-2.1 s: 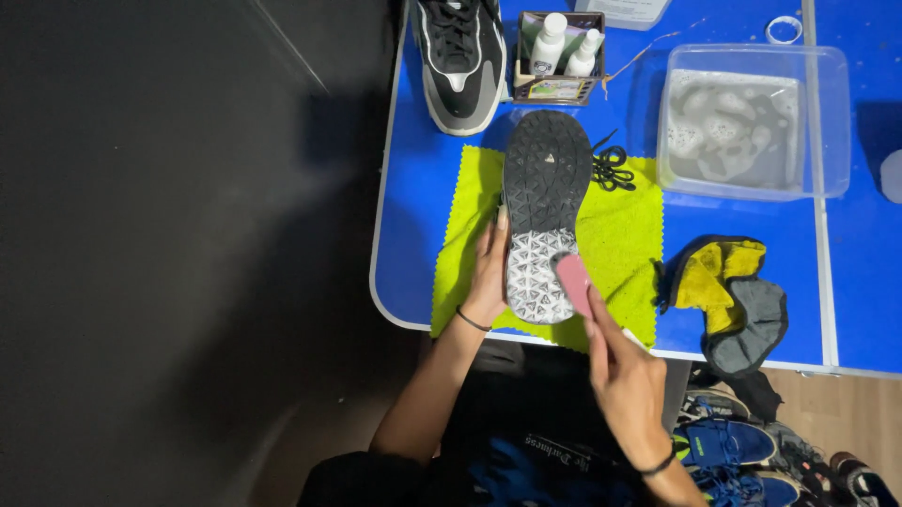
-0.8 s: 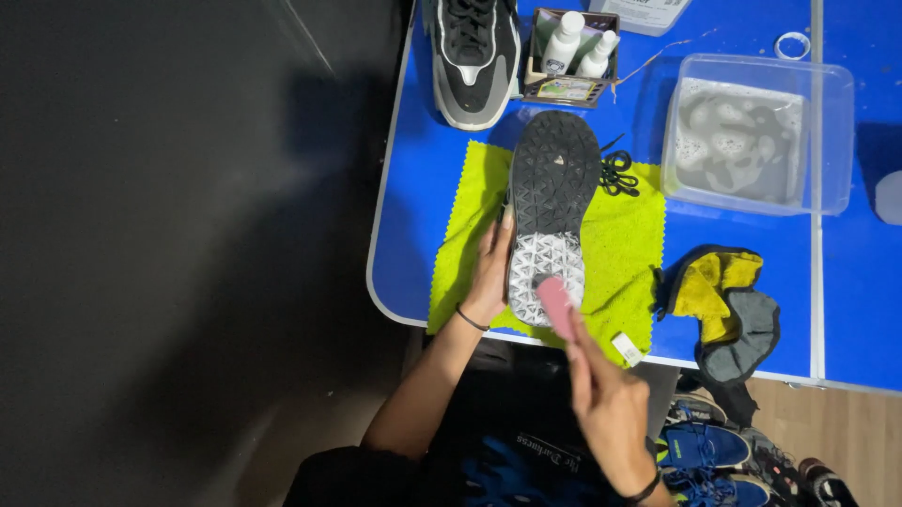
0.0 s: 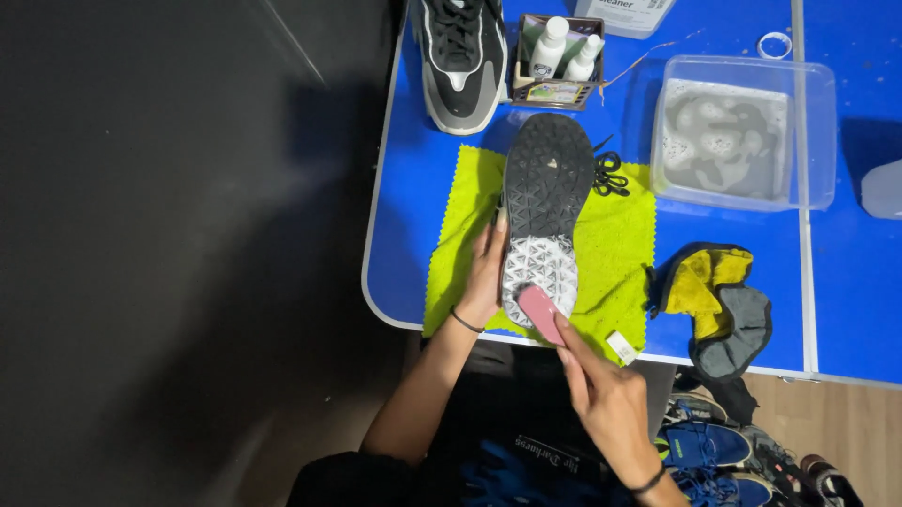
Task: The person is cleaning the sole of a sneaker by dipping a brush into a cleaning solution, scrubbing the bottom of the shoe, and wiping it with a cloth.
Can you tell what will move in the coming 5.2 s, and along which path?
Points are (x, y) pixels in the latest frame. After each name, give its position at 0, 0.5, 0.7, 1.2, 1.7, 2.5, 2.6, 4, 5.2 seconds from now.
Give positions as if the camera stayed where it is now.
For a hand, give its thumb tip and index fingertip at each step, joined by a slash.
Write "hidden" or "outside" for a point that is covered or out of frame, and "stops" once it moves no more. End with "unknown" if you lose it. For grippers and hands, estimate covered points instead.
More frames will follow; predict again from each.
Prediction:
pink scrub brush: (551, 330) (535, 335) (541, 304) (544, 332) (582, 312) (536, 325) (524, 309) (581, 331) (573, 294)
right hand: (563, 358)/(561, 319) (545, 360)/(541, 322) (553, 331)/(551, 293) (556, 361)/(554, 323) (590, 342)/(592, 303) (542, 352)/(545, 315) (532, 335)/(532, 295) (591, 361)/(595, 325) (580, 323)/(582, 284)

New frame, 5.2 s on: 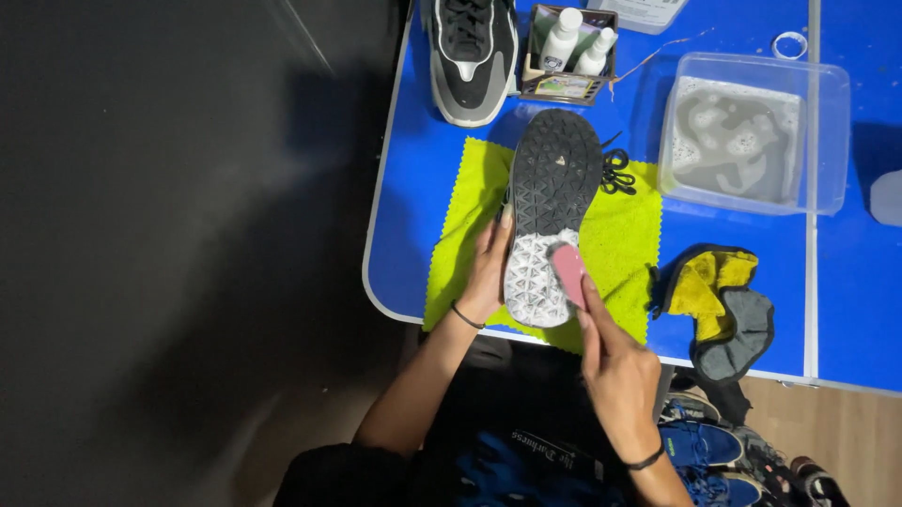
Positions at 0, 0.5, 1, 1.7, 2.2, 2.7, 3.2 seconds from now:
pink scrub brush: (578, 293) (575, 310) (570, 351) (587, 320) (581, 320) (640, 299) (612, 277)
right hand: (584, 322)/(587, 283) (582, 339)/(584, 302) (581, 371)/(582, 339) (590, 347)/(596, 313) (590, 353)/(591, 312) (639, 327)/(660, 291) (610, 325)/(627, 288)

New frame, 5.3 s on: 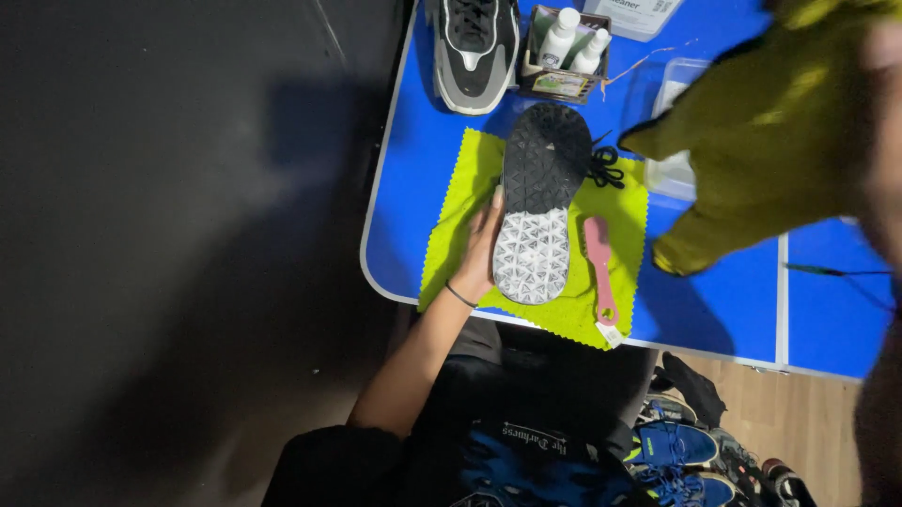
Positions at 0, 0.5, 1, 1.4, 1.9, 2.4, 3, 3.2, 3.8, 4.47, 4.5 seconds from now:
yellow and grey wiping cloth: (775, 141) (520, 207) (543, 234) (543, 277) (534, 219) (531, 270) (528, 246) (518, 301) (524, 255) (515, 303) (516, 302)
left hand: (512, 192)/(518, 188) (499, 212)/(503, 210) (511, 214)/(509, 195) (511, 187)/(511, 179) (512, 205)/(520, 207) (515, 209)/(517, 204) (515, 206)/(520, 216) (516, 209)/(521, 216) (509, 204)/(517, 203) (522, 199)/(527, 206) (522, 199)/(527, 207)
right hand: (753, 99)/(775, 67) (523, 217)/(518, 188) (545, 279)/(522, 247) (560, 304)/(532, 289) (544, 254)/(532, 223) (544, 291)/(543, 273) (541, 273)/(547, 247) (525, 324)/(537, 307) (535, 240)/(544, 223) (526, 314)/(527, 297) (529, 311)/(533, 293)

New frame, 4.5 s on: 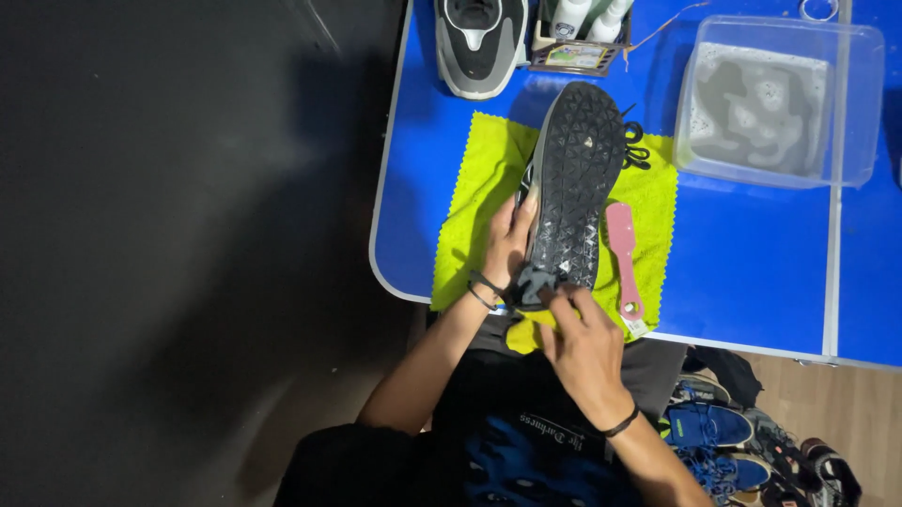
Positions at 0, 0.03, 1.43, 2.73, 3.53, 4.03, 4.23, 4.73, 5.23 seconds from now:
black-soled sneaker without laces: (569, 194) (570, 195) (574, 189) (561, 193) (560, 196) (557, 191) (554, 189) (554, 183) (558, 191)
yellow and grey wiping cloth: (533, 306) (533, 304) (552, 237) (576, 247) (572, 262) (563, 285) (545, 314) (543, 281) (600, 263)
left hand: (538, 191)/(544, 198) (538, 191)/(544, 198) (549, 193)/(557, 204) (532, 184)/(530, 186) (532, 180)/(520, 181) (516, 185)/(523, 175) (509, 190)/(508, 183) (522, 176)/(523, 166) (516, 187)/(527, 179)
right hand: (545, 315)/(546, 297) (548, 311)/(552, 292) (567, 252)/(563, 211) (558, 267)/(585, 223) (581, 274)/(582, 234) (554, 314)/(569, 270) (543, 336)/(549, 287) (547, 298)/(551, 255) (601, 238)/(615, 228)

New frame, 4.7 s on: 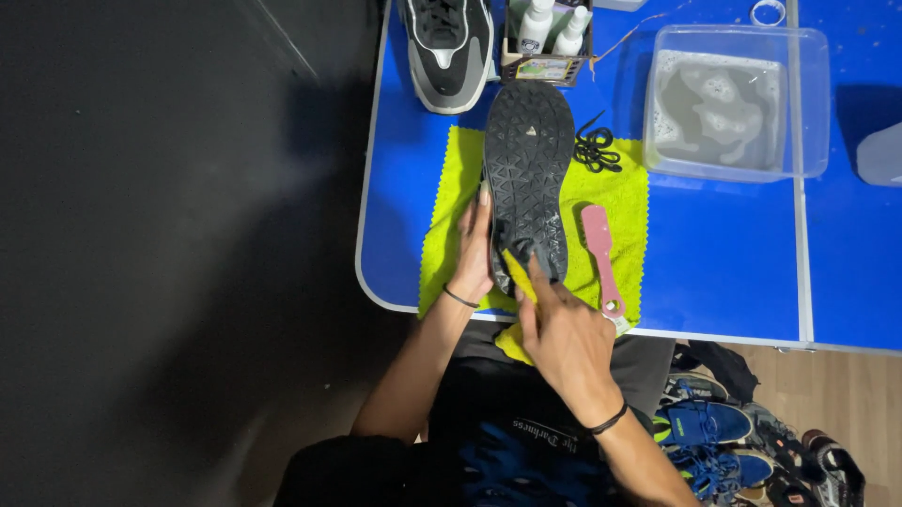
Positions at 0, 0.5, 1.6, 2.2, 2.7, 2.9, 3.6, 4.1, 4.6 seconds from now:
black-soled sneaker without laces: (527, 190) (531, 197) (540, 219) (538, 233) (526, 225) (542, 230) (536, 234) (522, 246) (522, 246)
yellow and grey wiping cloth: (520, 284) (574, 264) (574, 295) (597, 286) (563, 287) (575, 272) (555, 300) (743, 274) (714, 257)
left hand: (494, 184)/(498, 176) (490, 195)/(502, 187) (490, 225)/(503, 210) (493, 249)/(515, 236) (492, 246)/(515, 225) (503, 248)/(514, 228) (496, 257)/(501, 234) (467, 244)/(473, 236) (468, 242)/(468, 229)
right hand: (525, 300)/(527, 259) (572, 240)/(588, 230) (552, 278)/(579, 283) (587, 266)/(596, 271) (564, 320)/(564, 295) (580, 315)/(571, 276) (537, 347)/(517, 307) (755, 252)/(776, 231) (660, 260)/(676, 237)

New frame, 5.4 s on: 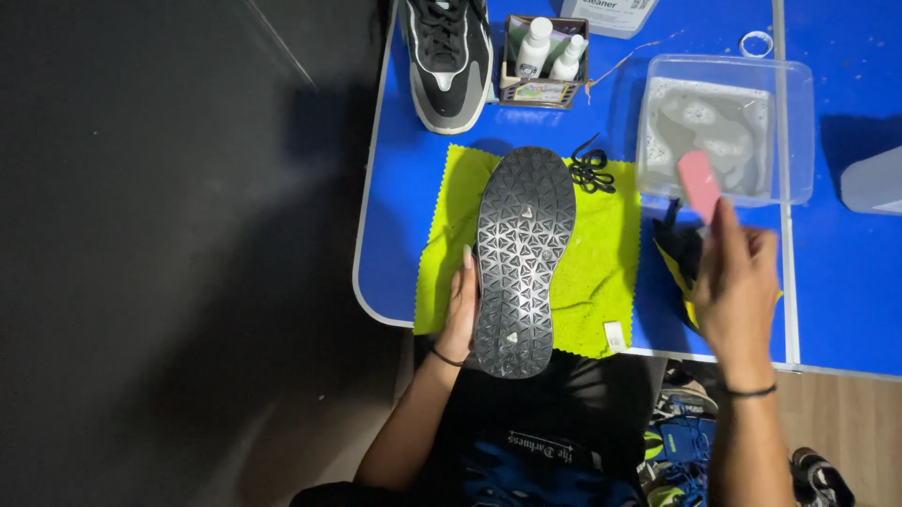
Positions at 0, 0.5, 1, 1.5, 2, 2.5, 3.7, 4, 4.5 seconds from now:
pink scrub brush: (710, 207) (694, 145) (677, 144) (718, 128) (762, 132) (779, 148) (774, 172) (603, 236) (513, 290)
left hand: (466, 258)/(464, 243) (470, 261)/(466, 242) (465, 255)/(467, 241) (465, 254)/(467, 243) (466, 255)/(466, 243) (466, 257)/(467, 241) (465, 262)/(465, 243) (468, 257)/(474, 248) (471, 261)/(486, 259)
right hand: (708, 244)/(722, 200) (703, 157)/(696, 134) (693, 156)/(678, 140) (745, 146)/(721, 121) (799, 153)/(757, 124) (807, 169)/(777, 134) (794, 182)/(782, 167) (655, 249)/(635, 236) (572, 302)/(540, 280)

